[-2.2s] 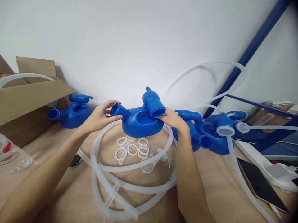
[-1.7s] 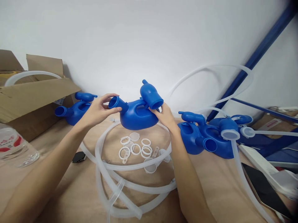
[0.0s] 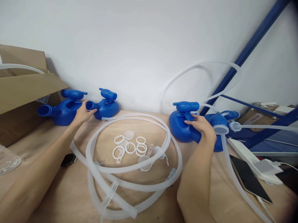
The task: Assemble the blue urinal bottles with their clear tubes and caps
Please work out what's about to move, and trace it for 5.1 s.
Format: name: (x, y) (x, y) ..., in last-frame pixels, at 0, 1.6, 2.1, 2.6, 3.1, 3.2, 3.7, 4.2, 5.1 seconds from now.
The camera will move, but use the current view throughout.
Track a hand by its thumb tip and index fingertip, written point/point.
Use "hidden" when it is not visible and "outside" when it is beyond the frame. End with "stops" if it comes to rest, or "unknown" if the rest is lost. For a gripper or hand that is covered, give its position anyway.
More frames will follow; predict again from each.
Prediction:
blue urinal bottle: (184, 126) (174, 117) stops
blue urinal bottle: (216, 136) (210, 136) (215, 138) (232, 160) (247, 169) (248, 177) (275, 206) outside outside
blue funnel receiver with clip: (219, 123) (220, 123) (224, 125) (236, 143) (239, 147) (237, 149) (248, 167) (255, 177) (255, 185)
clear flexible tube: (203, 63) (203, 63) (207, 62) (217, 57) (225, 56) (225, 60) (213, 112) (209, 114) (196, 119)
translucent cap with strap: (221, 129) (221, 128) (224, 133) (240, 155) (242, 160) (236, 161) (247, 182) (257, 195) (263, 209)
white plastic ring: hidden hidden hidden (193, 123) hidden hidden hidden (199, 138) (178, 135)
left hand: (98, 109)/(89, 100) (107, 107)/(100, 101) (128, 133)/(129, 113) (167, 159)/(171, 143) (193, 134)/(201, 127) (195, 133)/(201, 128) (204, 139)/(203, 140) (199, 138)/(196, 127) (188, 123)/(186, 127)
right hand: (183, 120)/(190, 114) (211, 128)/(224, 118) (216, 125)/(227, 119) (225, 147)/(235, 133) (224, 149)/(237, 137) (222, 153)/(235, 139) (240, 179)/(247, 148) (260, 201)/(244, 152) (272, 217)/(243, 159)

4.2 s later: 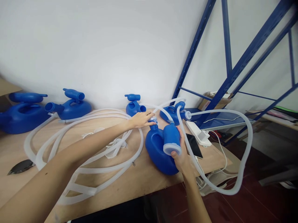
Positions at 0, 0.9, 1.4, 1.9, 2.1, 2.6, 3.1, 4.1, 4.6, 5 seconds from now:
blue urinal bottle: (160, 152) (144, 138) stops
blue funnel receiver with clip: (172, 139) (175, 144) (176, 143) (166, 141) (165, 141) (167, 139) (161, 134) (157, 134) (143, 83) (149, 83)
clear flexible tube: (165, 103) (158, 109) (169, 100) (181, 91) (181, 91) (160, 92) (146, 110) (122, 106) (118, 111) (132, 138)
translucent cap with strap: (172, 149) (177, 157) (179, 156) (159, 150) (158, 149) (166, 151) (157, 142) (166, 150) (152, 78) (160, 78)
white plastic ring: (153, 122) (137, 122) stops
left hand: (156, 123)/(155, 115) (148, 112)/(149, 116) unknown
right hand: (172, 152)/(177, 126) (179, 159)/(177, 131) (180, 160)/(177, 132) (160, 155)/(176, 133) (160, 155)/(175, 133) (162, 149)/(175, 129) (158, 146)/(170, 126) (136, 140)/(153, 110) (128, 97)/(143, 80) (131, 100)/(147, 79)

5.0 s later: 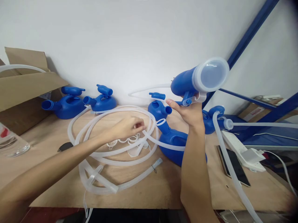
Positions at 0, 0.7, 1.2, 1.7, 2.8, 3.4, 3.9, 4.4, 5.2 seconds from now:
blue funnel receiver with clip: (192, 82) (175, 102) (178, 102) (144, 102) (143, 113) (144, 114) (149, 103) (145, 100) (144, 102)
clear flexible tube: (156, 141) (178, 149) (179, 151) (168, 153) (169, 149) stops
translucent cap with strap: (212, 74) (183, 97) (186, 97) (131, 101) (129, 112) (130, 114) (141, 124) (132, 126) (123, 123)
left hand: (146, 126)/(141, 130) (169, 132)/(157, 129) (137, 121)/(130, 118) (141, 114)/(138, 91) (131, 121)/(128, 107) (132, 122)/(130, 109) (136, 117)/(136, 105) (141, 112)/(140, 113) (136, 115)/(131, 112)
right hand: (165, 100)/(187, 76) (165, 116)/(172, 99) (166, 115)/(174, 99) (137, 119)/(140, 89) (143, 129)/(139, 105) (144, 130)/(139, 107) (146, 118)/(149, 95) (141, 113)/(145, 91) (143, 114)/(144, 94)

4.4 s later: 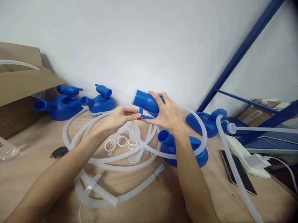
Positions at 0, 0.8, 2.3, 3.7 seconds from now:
blue funnel receiver with clip: (147, 102) (146, 104) (130, 108) (113, 109)
translucent cap with strap: (134, 131) (124, 126) (123, 139) (123, 139)
left hand: (143, 115)/(142, 116) (137, 118)/(132, 114) (126, 115)/(129, 99) (108, 117)/(110, 98)
right hand: (143, 116)/(148, 92) (145, 117)/(146, 95) (151, 111)/(149, 94) (151, 104)/(147, 92)

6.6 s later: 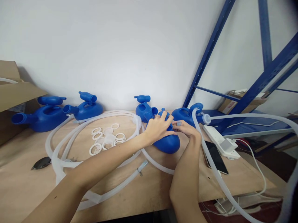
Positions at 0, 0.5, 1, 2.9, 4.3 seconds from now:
blue urinal bottle: (167, 141) (167, 141) (167, 141) (167, 141) (182, 132)
blue funnel receiver with clip: (164, 118) (165, 120) (165, 120) (165, 120) (182, 116)
clear flexible tube: hidden (162, 169) (149, 167) (107, 165) (110, 161)
left hand: (177, 132)/(171, 116) (141, 142)/(135, 133) (114, 98)/(123, 102) (94, 123)/(97, 118) (174, 137)/(178, 122)

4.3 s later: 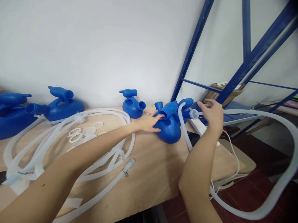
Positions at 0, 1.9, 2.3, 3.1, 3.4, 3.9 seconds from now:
blue urinal bottle: (168, 126) (157, 103) stops
blue urinal bottle: (184, 114) (172, 131) (170, 131) (157, 131) stops
blue funnel receiver with clip: (168, 110) (157, 93) stops
clear flexible tube: (275, 198) outside outside (262, 201) outside (287, 222)
left hand: (161, 131)/(165, 117) (173, 118)/(169, 113) (167, 118)/(161, 120) (158, 118)/(153, 113) (159, 119)/(149, 118) (162, 118)/(148, 126)

